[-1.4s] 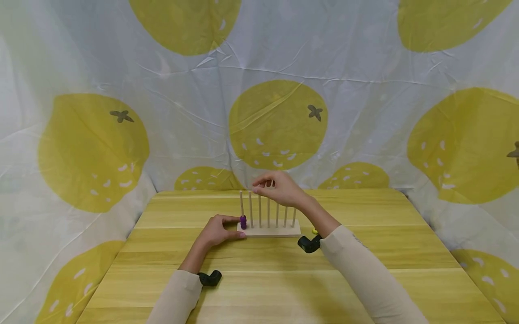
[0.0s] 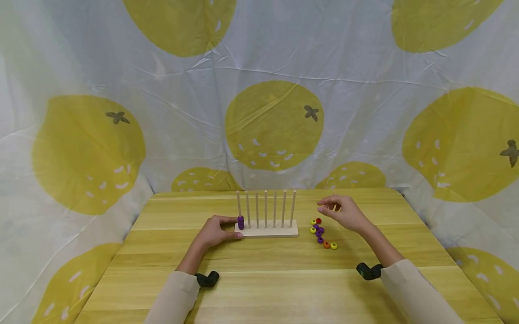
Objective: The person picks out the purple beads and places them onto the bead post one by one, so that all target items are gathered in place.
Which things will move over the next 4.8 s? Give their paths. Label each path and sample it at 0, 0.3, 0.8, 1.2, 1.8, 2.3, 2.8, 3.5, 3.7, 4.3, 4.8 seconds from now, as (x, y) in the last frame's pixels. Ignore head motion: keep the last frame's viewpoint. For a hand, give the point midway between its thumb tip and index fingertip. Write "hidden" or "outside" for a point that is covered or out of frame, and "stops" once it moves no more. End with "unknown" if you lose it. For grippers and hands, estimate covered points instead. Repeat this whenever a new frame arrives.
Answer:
purple bead: (321, 230) (321, 230) (321, 230) (321, 230) (323, 230) (324, 229) (326, 222) (319, 206) (317, 200) (307, 188) (292, 182)
right hand: (313, 208) (319, 218) (320, 227) (318, 231) (318, 232) (319, 232) (320, 226) (314, 209) (312, 204) (301, 192) (286, 186)

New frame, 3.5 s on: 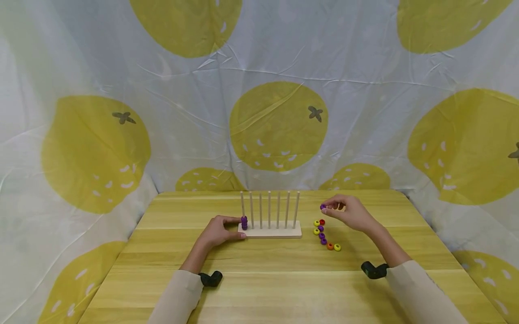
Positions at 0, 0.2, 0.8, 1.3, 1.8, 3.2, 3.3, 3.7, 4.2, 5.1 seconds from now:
purple bead: (323, 207) (321, 201) (311, 188) (295, 183) (278, 184) (243, 189) (242, 190) (242, 191) (244, 215) (244, 215)
right hand: (318, 210) (315, 204) (305, 192) (290, 186) (271, 187) (236, 193) (235, 193) (235, 193) (236, 192) (265, 190)

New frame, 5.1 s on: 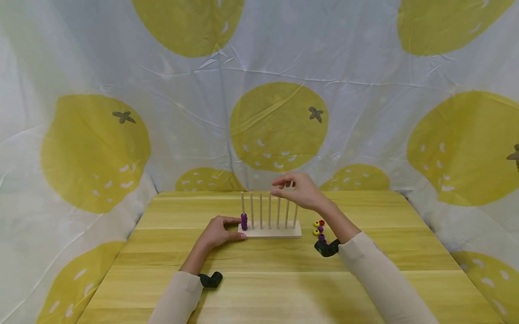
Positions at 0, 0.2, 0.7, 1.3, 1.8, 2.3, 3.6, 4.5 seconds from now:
right hand: (266, 190) (276, 189) (295, 193) (311, 202) (320, 212) (319, 224) (318, 231) (319, 230)

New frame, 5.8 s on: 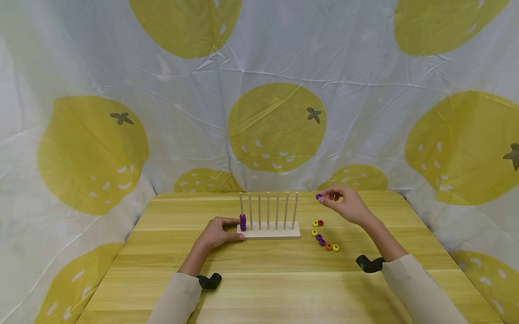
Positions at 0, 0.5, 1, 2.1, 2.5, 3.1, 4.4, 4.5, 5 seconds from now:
purple bead: (319, 196) (308, 189) (294, 184) (262, 184) (252, 187) (242, 189) (242, 213) stops
right hand: (315, 200) (303, 192) (290, 188) (257, 188) (247, 189) (236, 192) (239, 192) (241, 191) (257, 190)

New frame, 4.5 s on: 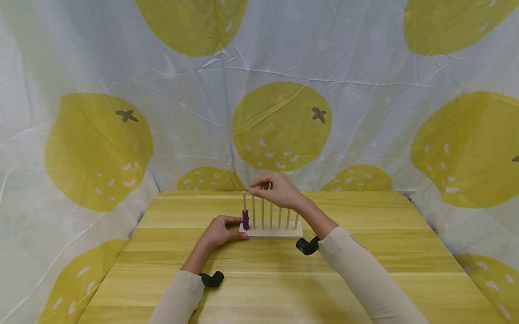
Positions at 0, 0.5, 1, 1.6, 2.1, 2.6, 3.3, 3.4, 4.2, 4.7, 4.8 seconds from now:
right hand: (245, 191) (261, 190) (281, 191) (303, 198) (318, 211) (320, 225) (321, 238) stops

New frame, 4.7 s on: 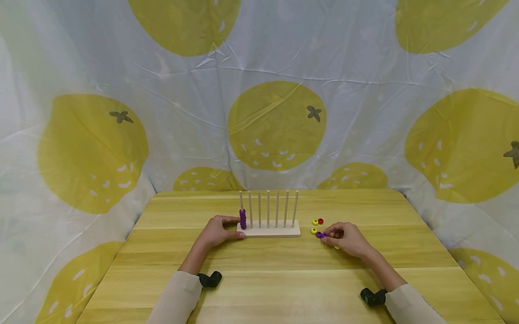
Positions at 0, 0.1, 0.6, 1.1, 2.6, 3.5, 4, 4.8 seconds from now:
purple bead: (324, 236) (324, 235) (326, 223) (325, 209) (292, 179) (262, 178) (246, 184) (241, 190)
right hand: (319, 239) (320, 238) (321, 226) (319, 213) (286, 183) (254, 181) (238, 189) (233, 194)

